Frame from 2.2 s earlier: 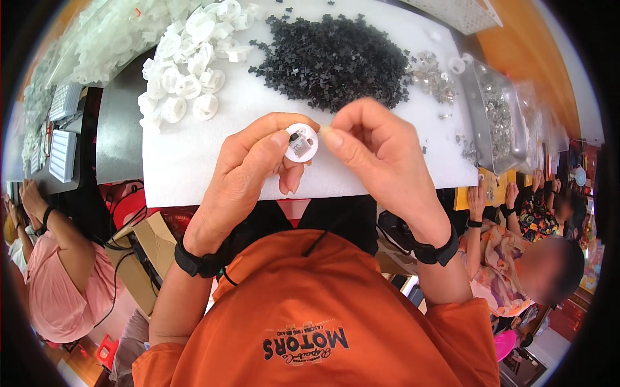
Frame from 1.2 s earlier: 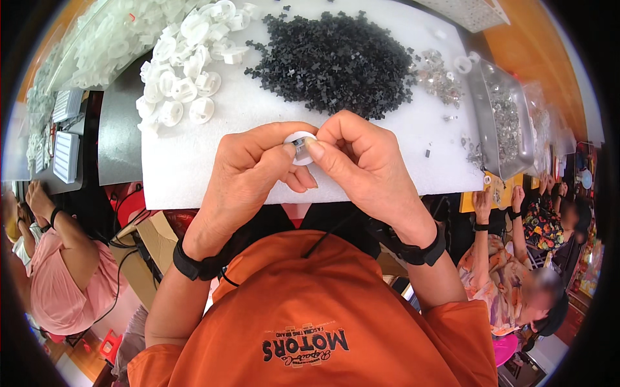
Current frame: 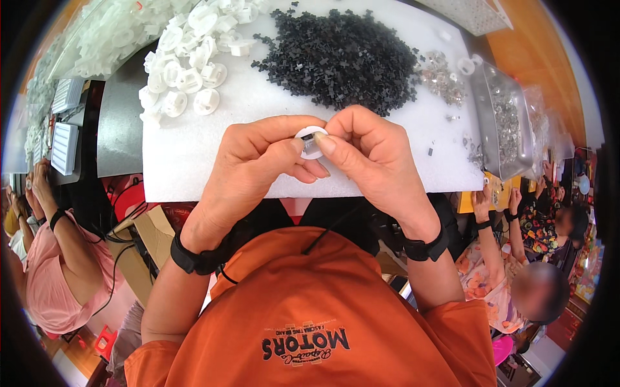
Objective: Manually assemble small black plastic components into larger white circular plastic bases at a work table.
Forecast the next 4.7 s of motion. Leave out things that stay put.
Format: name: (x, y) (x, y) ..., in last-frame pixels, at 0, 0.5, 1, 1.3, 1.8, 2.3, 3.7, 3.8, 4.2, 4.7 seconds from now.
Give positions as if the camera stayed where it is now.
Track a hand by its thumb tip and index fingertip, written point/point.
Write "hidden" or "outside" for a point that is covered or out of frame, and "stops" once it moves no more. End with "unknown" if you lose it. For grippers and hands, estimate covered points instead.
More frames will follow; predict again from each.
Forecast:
left hand: (301, 138)/(326, 131) (307, 135)/(326, 134) (298, 144)/(324, 134) (303, 141)/(325, 138) (303, 142)/(328, 134) (312, 135)/(329, 135) (309, 142)/(329, 138) (308, 143)/(328, 142) (304, 146)/(320, 148) (303, 146)/(327, 141)
right hand: (324, 140)/(333, 147) (318, 144)/(326, 147) (320, 146)/(326, 149) (323, 146)/(325, 147) (326, 144)/(329, 147) (325, 145)/(328, 148) (324, 150)/(331, 155) (323, 151)/(330, 155) (320, 153)/(328, 159) (325, 147)/(335, 157)

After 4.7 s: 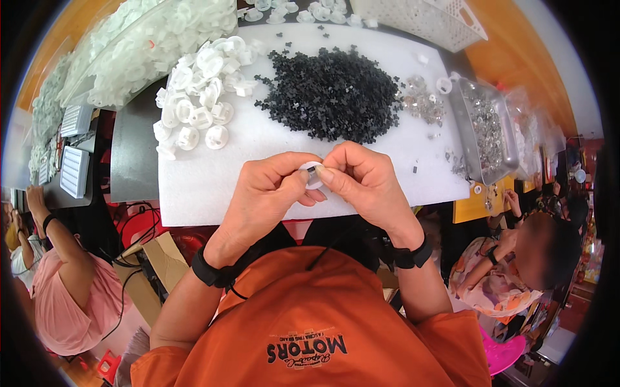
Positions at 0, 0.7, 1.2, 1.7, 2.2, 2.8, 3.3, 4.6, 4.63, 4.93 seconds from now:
left hand: (304, 172)/(324, 166) (306, 170)/(321, 170) (307, 168)/(324, 162) (305, 172)/(322, 167) (305, 169)/(324, 162) (311, 171)/(322, 160) (308, 174)/(320, 164) (315, 174)/(332, 165) (316, 174)/(332, 164) (327, 188)/(337, 175)
right hand: (322, 172)/(331, 179) (318, 175)/(327, 182) (321, 167)/(328, 175) (318, 170)/(326, 178) (321, 169)/(330, 177) (455, 5)/outside unknown

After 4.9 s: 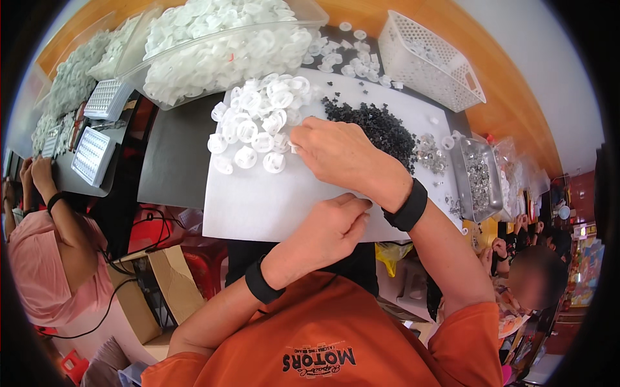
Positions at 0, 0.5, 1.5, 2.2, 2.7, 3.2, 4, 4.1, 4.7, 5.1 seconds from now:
white round plastic base: hidden hidden hidden (322, 167) (338, 160) (348, 170) (364, 196) (364, 196) (363, 199) (358, 186)
white round plastic base: hidden hidden (271, 142) (301, 174) (314, 190) (324, 195) (335, 212) (336, 212) (336, 219) (333, 217)
left hand: (364, 218)/(371, 208) (302, 205)/(318, 204) (246, 168)/(255, 148) (288, 149)/(316, 145) (316, 156)/(340, 162) (335, 167)/(347, 160) (351, 175)/(361, 183) (351, 176)/(360, 183) (353, 185)/(359, 188) (353, 187)/(356, 170)
right hand: (310, 147)/(310, 145) (290, 164)/(295, 153) (303, 168)/(298, 164) (327, 175)/(318, 160) (351, 189)/(341, 170) (374, 186)/(372, 173) (376, 185)/(376, 196) (377, 186)/(375, 196) (374, 195)/(374, 205) (369, 199)/(368, 208)

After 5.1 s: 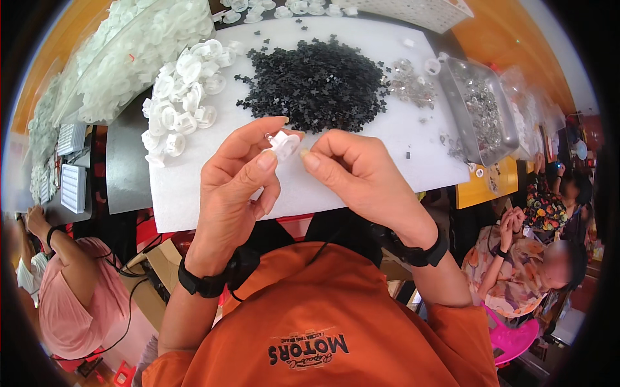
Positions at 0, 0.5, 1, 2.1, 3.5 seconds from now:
white round plastic base: (258, 193) (262, 198) (266, 203) (253, 180) (252, 178)
left hand: (272, 150)/(283, 126) (278, 152)/(288, 137) (278, 150)/(297, 139) (262, 138)/(283, 131) (258, 136)/(285, 130)
right hand: (308, 159)/(316, 169) (309, 147)/(319, 164) (309, 147)/(316, 163) (435, 119)/(436, 116) (401, 143)/(398, 136)

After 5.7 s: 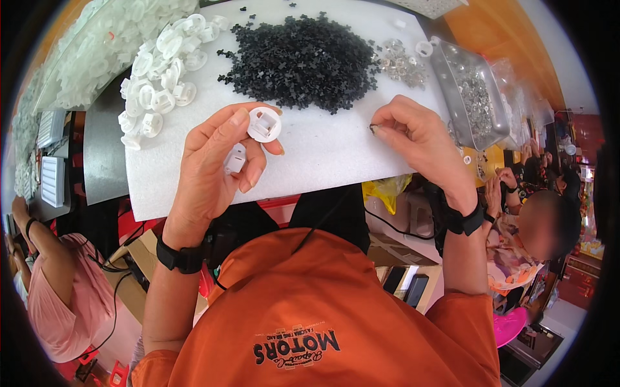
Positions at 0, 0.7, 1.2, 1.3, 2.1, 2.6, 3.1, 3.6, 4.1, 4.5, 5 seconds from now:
white round plastic base: hidden (237, 162) (237, 167) (238, 168) (239, 168) (238, 167) (239, 167) (239, 167) (245, 172) stops
small metal clip: (373, 128) (334, 141) (267, 139) (270, 142) (267, 143) (267, 142) (266, 142) (270, 140) stops
right hand: (385, 131)/(381, 126) (344, 140)/(351, 139) (285, 141)/(291, 139) (288, 143)/(291, 140) (292, 154)/(285, 146) (295, 153)/(284, 142) (294, 149)/(282, 142) (286, 145)/(282, 143) (285, 140)/(285, 140) (282, 147)/(288, 146) (281, 142)/(283, 141)

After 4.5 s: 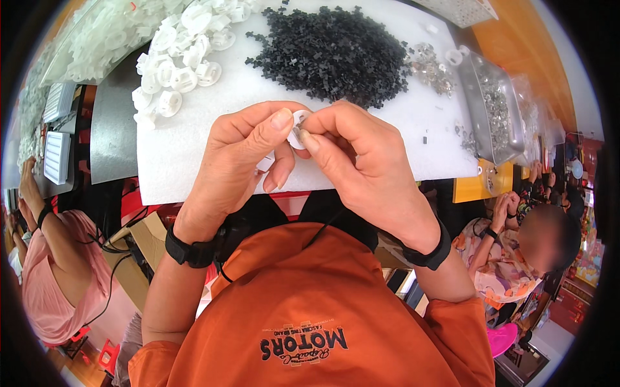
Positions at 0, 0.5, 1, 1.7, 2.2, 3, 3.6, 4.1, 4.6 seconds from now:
right hand: (313, 140)/(319, 139) (310, 135)/(312, 134) (310, 137)/(311, 134) (309, 135)/(311, 137) (325, 146)/(316, 133) (325, 144)/(322, 132) (315, 136)/(315, 130) (315, 139)/(316, 135) (348, 134)/(346, 124)

